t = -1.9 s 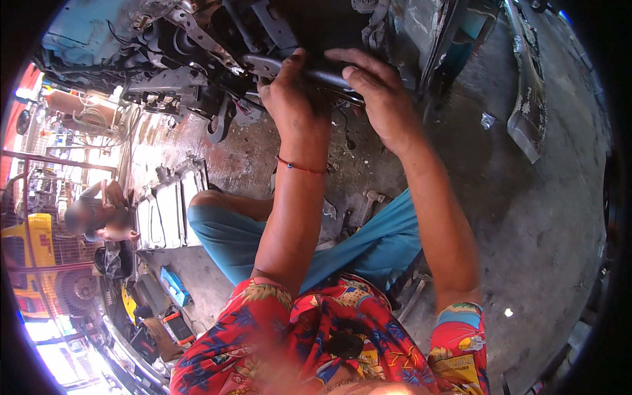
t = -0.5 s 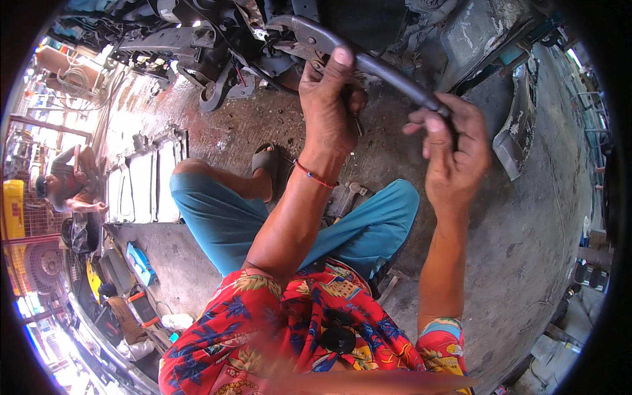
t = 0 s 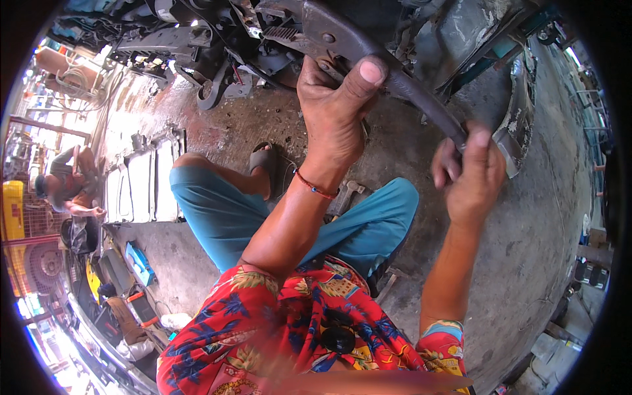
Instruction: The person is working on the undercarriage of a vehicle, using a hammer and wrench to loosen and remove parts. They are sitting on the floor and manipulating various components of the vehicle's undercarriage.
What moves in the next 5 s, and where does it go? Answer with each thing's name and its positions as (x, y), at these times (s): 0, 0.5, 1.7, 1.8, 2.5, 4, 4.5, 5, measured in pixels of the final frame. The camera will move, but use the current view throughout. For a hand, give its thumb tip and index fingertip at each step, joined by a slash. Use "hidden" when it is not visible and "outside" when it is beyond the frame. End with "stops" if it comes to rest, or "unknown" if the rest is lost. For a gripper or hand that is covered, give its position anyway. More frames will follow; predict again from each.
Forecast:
metal locking pliers: (367, 67) (367, 70) (315, 45) (316, 45) (329, 46) (318, 47) (323, 49) (330, 51)
left hand: (369, 58)/(350, 51) (367, 66)/(350, 56) (295, 35)/(315, 27) (296, 35)/(315, 27) (305, 32)/(308, 31) (295, 36)/(310, 16) (299, 54)/(326, 21) (315, 41)/(335, 37)
right hand: (476, 126)/(450, 138) (446, 133)/(446, 131) (353, 77)/(352, 70) (349, 76)/(350, 70) (361, 79)/(358, 69) (361, 90)/(365, 92) (363, 92)/(364, 96) (355, 92)/(360, 95)

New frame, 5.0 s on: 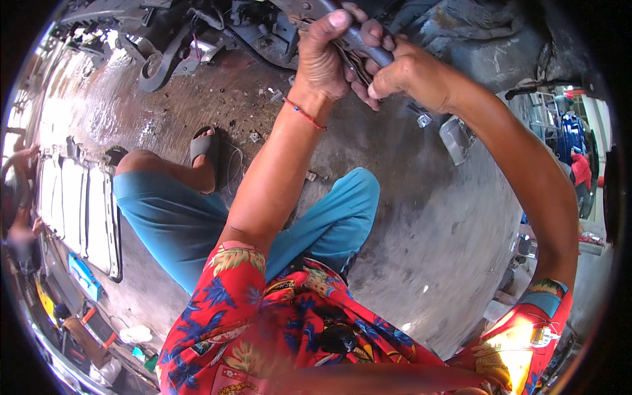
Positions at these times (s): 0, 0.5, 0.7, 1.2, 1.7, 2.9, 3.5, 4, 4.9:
metal locking pliers: (344, 32) (339, 25) (346, 25) (351, 27) (350, 28) (348, 22) (341, 19) (346, 18) (321, 30)
left hand: (329, 16)/(352, 16) (340, 20)/(362, 19) (341, 16)/(365, 12) (338, 14)/(363, 11) (343, 14)/(366, 8) (334, 10)/(370, 11) (335, 14)/(371, 7) (340, 5)/(368, 2) (351, 33)/(326, 17)
right hand: (368, 89)/(366, 92) (386, 71)/(390, 71) (420, 77)/(409, 81) (432, 72)/(411, 94) (428, 77)/(412, 99) (371, 77)/(375, 69) (367, 88)/(383, 91) (368, 76)/(385, 66) (328, 78)/(342, 77)

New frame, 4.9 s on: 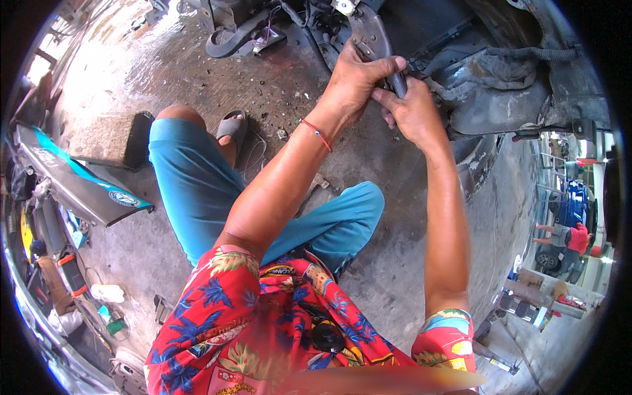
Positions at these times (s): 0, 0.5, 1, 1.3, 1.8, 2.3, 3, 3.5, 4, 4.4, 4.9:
metal locking pliers: (379, 54) (364, 50) (341, 49) (354, 61) (403, 76) (450, 36) (349, 62) (349, 55) (409, 63) (376, 62) (353, 65)
left hand: (403, 63)/(386, 45) (383, 69)/(361, 41) (366, 62)/(351, 39) (366, 53)/(368, 49) (375, 31)/(405, 56) (418, 0)/(449, 26) (371, 70)/(357, 44) (369, 61)/(359, 40) (394, 29)/(404, 44) (383, 52)/(378, 46) (362, 56)/(356, 34)
right hand: (373, 94)/(383, 96) (349, 90)/(350, 79) (334, 80)/(336, 73) (350, 96)/(358, 79) (411, 113)/(422, 94) (472, 46)/(487, 44) (358, 107)/(365, 93) (363, 99)/(370, 84) (426, 95)/(435, 85) (386, 97)/(396, 85) (348, 84)/(368, 72)

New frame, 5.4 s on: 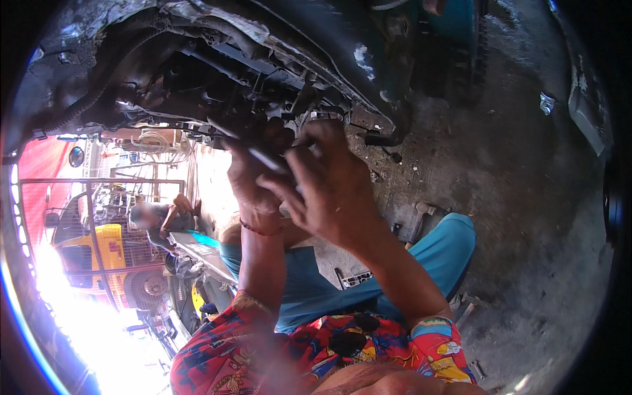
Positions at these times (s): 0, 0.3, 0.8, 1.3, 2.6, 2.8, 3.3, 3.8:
metal locking pliers: (257, 153) (263, 154) (283, 138) (314, 154) (312, 169) (279, 147) (254, 113) (262, 111)
left hand: (223, 146)/(257, 115) (233, 153)/(265, 120) (278, 152)/(288, 141) (304, 173)/(313, 162) (308, 183)/(314, 169) (281, 160)/(292, 146) (262, 122)/(264, 101) (259, 118)/(263, 100)
right hand: (268, 183)/(295, 160) (283, 184)/(302, 164) (309, 186)/(321, 183) (333, 201)/(337, 193) (342, 213)/(336, 184) (313, 190)/(314, 165) (278, 126)/(278, 102) (297, 123)/(316, 102)

